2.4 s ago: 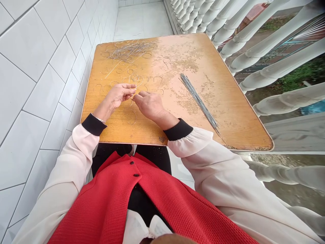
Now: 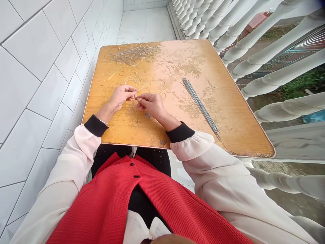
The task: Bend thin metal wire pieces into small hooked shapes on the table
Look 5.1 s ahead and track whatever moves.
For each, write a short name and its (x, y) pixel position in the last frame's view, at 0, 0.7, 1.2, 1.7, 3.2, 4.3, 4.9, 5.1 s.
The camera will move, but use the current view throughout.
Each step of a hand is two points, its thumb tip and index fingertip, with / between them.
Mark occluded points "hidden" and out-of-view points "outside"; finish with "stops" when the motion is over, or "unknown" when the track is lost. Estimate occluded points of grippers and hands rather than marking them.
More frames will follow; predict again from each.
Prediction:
thin bent silver wire: (136, 97) (135, 98) (137, 97) (137, 98) (143, 97) (139, 94) (136, 96) (134, 96)
left hand: (136, 94)/(137, 93) (136, 98)/(136, 97) (137, 94)/(137, 95) (136, 95)/(137, 96) (142, 97)/(141, 98) (139, 89)/(136, 91) (136, 92)/(134, 92) (134, 87)/(133, 88)
right hand: (135, 100)/(134, 102) (138, 101)/(135, 102) (139, 99)/(137, 101) (134, 98)/(137, 94) (141, 87)/(144, 95) (140, 87)/(140, 95) (138, 97)/(139, 103) (136, 98)/(139, 105)

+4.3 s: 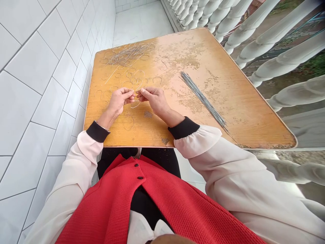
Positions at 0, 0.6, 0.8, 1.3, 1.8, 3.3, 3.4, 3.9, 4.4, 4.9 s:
left hand: (135, 90)/(132, 93) (133, 93)/(131, 94) (130, 89)/(129, 90) (132, 88)/(132, 90) (133, 88)/(132, 90) (131, 91)/(132, 93) (132, 92)/(132, 94) (134, 101)/(133, 102) (134, 99)/(134, 101) (134, 95)/(135, 97)
right hand: (135, 89)/(137, 97) (135, 99)/(137, 104) (134, 99)/(137, 106) (134, 96)/(135, 102) (137, 94)/(137, 101) (136, 98)/(132, 102) (136, 97)/(133, 101) (138, 96)/(138, 101) unknown

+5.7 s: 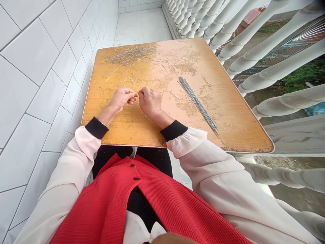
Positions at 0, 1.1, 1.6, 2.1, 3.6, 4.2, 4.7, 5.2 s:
left hand: (135, 94)/(136, 96) (136, 96)/(134, 99) (135, 97)/(135, 101) (141, 101)/(142, 104) (136, 90)/(135, 91) (135, 89)/(137, 92) (133, 93)/(133, 95) (132, 95)/(133, 99)
right hand: (140, 91)/(138, 97) (139, 91)/(142, 93) (144, 85)/(146, 89) (150, 82)/(148, 85) (137, 96)/(136, 99) (140, 93)/(138, 96) stops

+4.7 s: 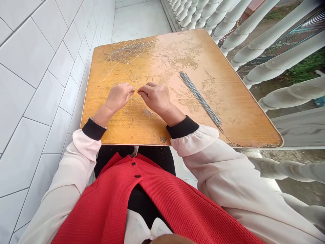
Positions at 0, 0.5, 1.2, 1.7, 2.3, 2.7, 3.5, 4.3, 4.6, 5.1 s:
thin bent silver wire: (136, 91) (136, 92) (134, 95) (137, 94) (137, 95) (135, 95) (144, 91) (141, 91) (137, 91) (138, 93)
left hand: (133, 91)/(133, 93) (132, 93)/(133, 97) (130, 94)/(133, 96) (132, 93)/(135, 95) (135, 95)/(130, 98) (131, 95)/(127, 100) (140, 94)/(140, 95) (137, 91)/(136, 92) (133, 87)/(132, 89) (132, 83)/(132, 88)
right hand: (139, 90)/(136, 93) (138, 91)/(136, 96) (137, 93)/(134, 97) (139, 92)/(136, 96) (138, 94)/(136, 97) (137, 97)/(136, 100) (142, 81)/(147, 86) (143, 84)/(144, 87) (139, 87)/(143, 90) (137, 89)/(142, 94)

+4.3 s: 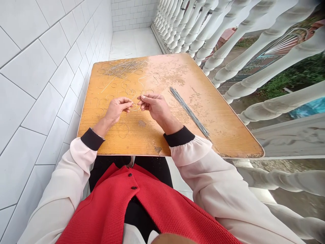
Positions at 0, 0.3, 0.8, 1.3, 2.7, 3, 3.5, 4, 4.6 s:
left hand: (132, 103)/(131, 104) (129, 100)/(128, 101) (128, 96)/(128, 100) (132, 107)/(130, 106) (125, 96)/(124, 96) (125, 94)/(124, 95) (136, 108)/(134, 109) (130, 106)/(131, 104) (134, 98)/(133, 103)
right hand: (138, 97)/(139, 100) (135, 100)/(138, 102) (133, 102)/(138, 106) (135, 101)/(137, 103) (135, 102)/(135, 104) (136, 98)/(136, 100) (142, 91)/(140, 91) (135, 96)/(135, 99) (141, 89)/(140, 94)

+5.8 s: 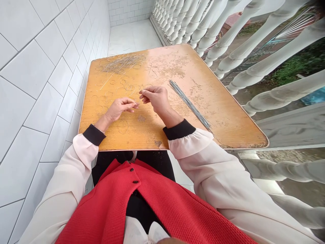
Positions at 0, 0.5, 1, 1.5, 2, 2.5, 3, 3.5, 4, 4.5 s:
thin bent silver wire: (140, 100) (136, 99) (135, 98) (135, 99) (134, 97) (130, 102) (126, 104) stops
left hand: (137, 103)/(136, 105) (131, 99)/(130, 101) (131, 100)/(133, 94) (133, 101)/(130, 104) (127, 101)/(127, 93) (120, 83)/(121, 85) (114, 83)/(120, 91) (123, 87)/(124, 96) (126, 100)/(123, 107) (125, 97)/(124, 103)
right hand: (138, 91)/(139, 95) (136, 95)/(136, 95) (136, 92)/(137, 96) (137, 91)/(138, 95) (140, 92)/(139, 93) (135, 102)/(134, 105) (132, 105)/(126, 106) (130, 103)/(131, 110) stops

